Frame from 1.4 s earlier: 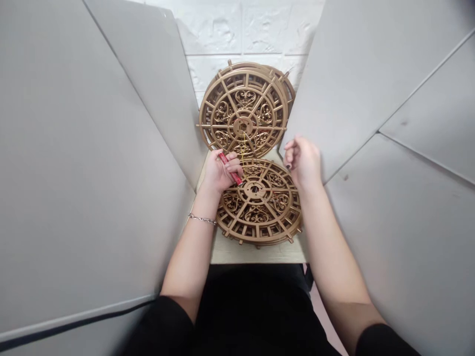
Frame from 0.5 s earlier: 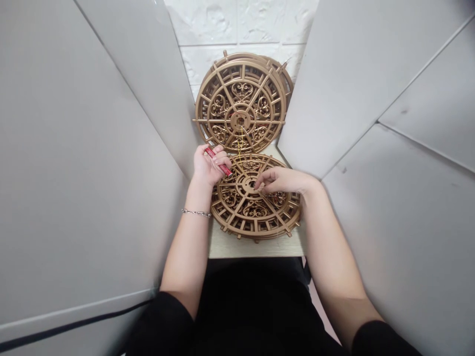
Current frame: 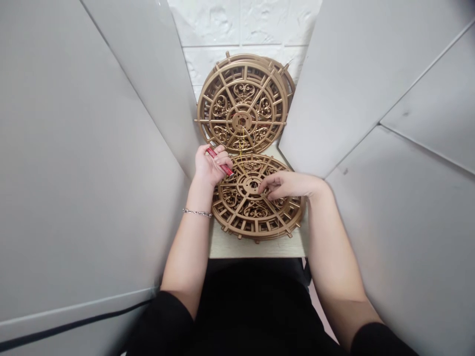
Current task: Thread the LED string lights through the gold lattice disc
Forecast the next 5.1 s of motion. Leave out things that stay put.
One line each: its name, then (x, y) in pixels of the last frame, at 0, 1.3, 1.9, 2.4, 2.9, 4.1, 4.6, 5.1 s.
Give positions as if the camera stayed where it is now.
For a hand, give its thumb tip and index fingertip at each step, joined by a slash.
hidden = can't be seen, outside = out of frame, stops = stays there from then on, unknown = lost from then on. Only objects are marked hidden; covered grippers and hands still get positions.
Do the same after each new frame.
thin LED string lead wire: (258, 190) (268, 165) (240, 178) (239, 178) (240, 178) (240, 176) (253, 163) (245, 175)
right hand: (271, 200)/(257, 195) (288, 142)/(282, 148) (239, 178)/(240, 187) (237, 179)/(241, 186) (238, 178)/(238, 184) (239, 180)/(239, 175) (256, 165)/(253, 163) (247, 171)/(245, 178)

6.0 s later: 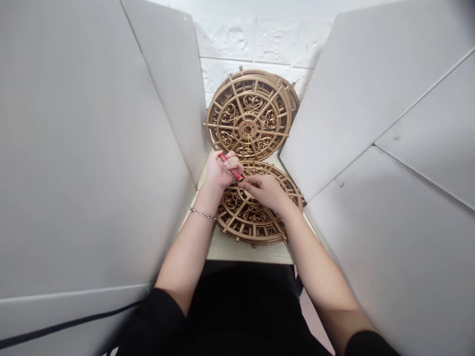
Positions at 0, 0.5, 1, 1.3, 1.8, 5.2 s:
thin LED string lead wire: (242, 183) (244, 178) (244, 179) (247, 178) (253, 173) (248, 183)
left hand: (226, 150)/(224, 157) (226, 150)/(224, 157) (227, 153)/(224, 160) (228, 150)/(230, 155) (226, 146)/(243, 156) (226, 143)/(247, 151)
right hand: (239, 185)/(239, 190) (244, 179)/(243, 184) (246, 179)/(244, 182) (248, 177)/(245, 176) (254, 173)/(251, 174) unknown

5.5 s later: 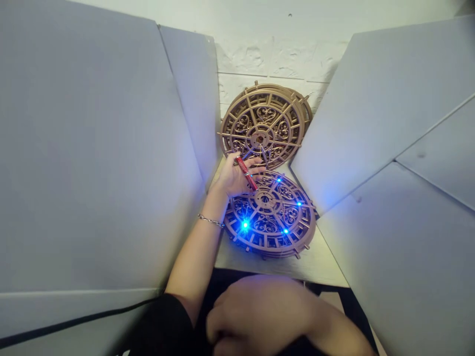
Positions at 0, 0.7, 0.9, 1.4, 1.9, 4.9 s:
red batteries: (247, 174) (243, 169) (243, 169) (246, 172) (247, 172) (232, 165)
thin LED string lead wire: (259, 192) (257, 183) (257, 184) (260, 186) (261, 186) (251, 184)
left hand: (240, 153)/(261, 161) (231, 149)/(251, 161) (230, 151)/(245, 163) (235, 152)/(243, 169) (236, 152)/(244, 168) (221, 148)/(233, 159)

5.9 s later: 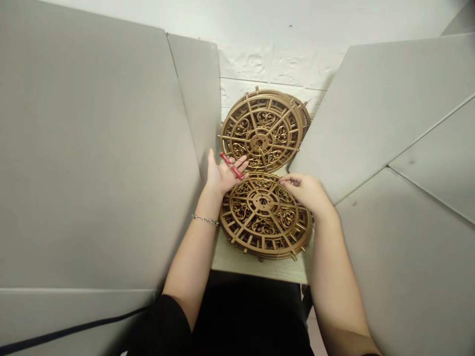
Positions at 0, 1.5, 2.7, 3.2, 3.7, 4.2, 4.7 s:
red batteries: (232, 166) (251, 181) (253, 189) (252, 189) (245, 181) (241, 181) (240, 180)
thin LED string lead wire: (276, 181) (270, 175) (269, 178) (268, 177) (272, 177) (256, 204) (280, 180)
left hand: (216, 147)/(231, 163) (258, 158)/(262, 174) (270, 170)/(260, 187) (267, 174)/(260, 186) (246, 162)/(241, 173) (240, 163)/(236, 173) (237, 164)/(234, 172)
right hand: (284, 184)/(278, 185) (281, 168)/(296, 150) (269, 177)/(267, 178) (270, 177)/(268, 178) (277, 180)/(275, 181) (260, 206)/(255, 208) (298, 173)/(297, 175)

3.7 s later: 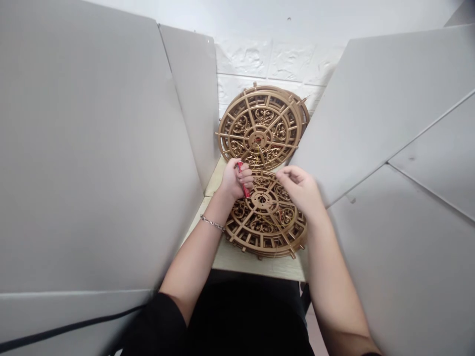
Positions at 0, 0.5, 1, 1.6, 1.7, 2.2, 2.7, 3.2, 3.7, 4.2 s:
thin LED string lead wire: (271, 174) (255, 202) (278, 177) (289, 186) (276, 184) (253, 190) (259, 188) (259, 191) (261, 188) (262, 186)
left hand: (244, 160)/(239, 171) (238, 160)/(234, 170) (235, 161)/(232, 170) (236, 161)/(233, 169) (237, 161)/(233, 169) (238, 160)/(235, 168) (240, 158)/(244, 165) (244, 157)/(252, 168) (242, 155)/(255, 169) (240, 156)/(248, 169)
right hand: (275, 177)/(274, 178) (258, 204)/(254, 206) (297, 170)/(296, 172) (312, 177)/(306, 179) (281, 185)/(279, 187) (253, 190)/(254, 192) (261, 188)/(257, 186) (260, 191)/(260, 187) (263, 189)/(263, 191) (263, 187)/(263, 188)

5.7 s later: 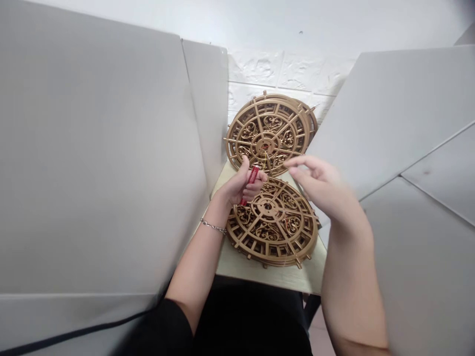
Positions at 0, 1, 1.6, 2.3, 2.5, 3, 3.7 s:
red batteries: (249, 186) (253, 196) (247, 183) (249, 192) (251, 187) (259, 189) hidden
thin LED string lead wire: (281, 168) (275, 202) (268, 202) (274, 178) (267, 172) (270, 176) (272, 181)
left hand: (250, 156)/(264, 182) (273, 193)/(272, 195) (262, 170)/(263, 170) (271, 174)/(274, 183) (258, 158)/(262, 182) (260, 155)/(264, 188) (273, 177)/(264, 190)
right hand: (289, 169)/(283, 167) (281, 208)/(277, 206) (274, 201)/(271, 206) (280, 175)/(278, 163) (280, 170)/(286, 156) (272, 177)/(268, 174) (271, 182)/(268, 178)

